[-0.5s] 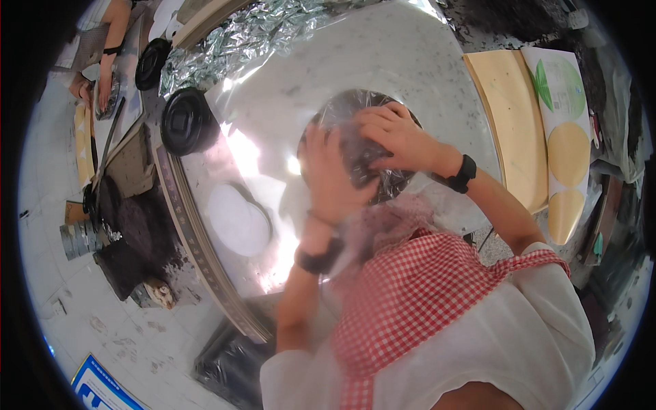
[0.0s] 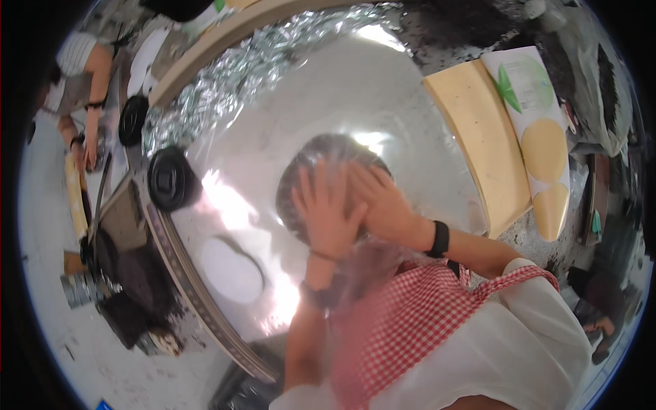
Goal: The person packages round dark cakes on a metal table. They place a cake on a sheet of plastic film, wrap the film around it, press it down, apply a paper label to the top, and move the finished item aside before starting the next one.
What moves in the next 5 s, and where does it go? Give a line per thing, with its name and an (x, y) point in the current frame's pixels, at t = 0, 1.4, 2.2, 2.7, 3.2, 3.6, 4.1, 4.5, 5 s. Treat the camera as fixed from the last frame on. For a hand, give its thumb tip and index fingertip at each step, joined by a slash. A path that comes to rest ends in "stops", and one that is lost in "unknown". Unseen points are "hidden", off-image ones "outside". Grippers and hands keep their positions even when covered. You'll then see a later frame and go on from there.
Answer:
round dark cake wrapped in plastic film: (334, 190) (339, 195) (336, 192) (331, 196) (335, 190) (332, 194) (335, 192) (331, 210) hidden
round green and white label: (525, 85) (548, 99) (535, 91) (360, 197) (330, 218) (317, 216) (327, 212) (330, 238) hidden
left hand: (346, 193)/(335, 164) (346, 192)/(342, 169) (345, 191)/(326, 164) (348, 192)/(329, 168) (356, 203)/(340, 177) (339, 217)/(329, 192) (310, 217)/(280, 198) (319, 258)/(294, 230) (332, 270)/(331, 259)
right hand: (356, 209)/(352, 180) (510, 96)/(512, 93) (518, 87)/(520, 83) (400, 191)/(373, 178) (337, 200)/(319, 168) (321, 204)/(306, 172) (337, 201)/(327, 170) (379, 192)/(367, 154) unknown

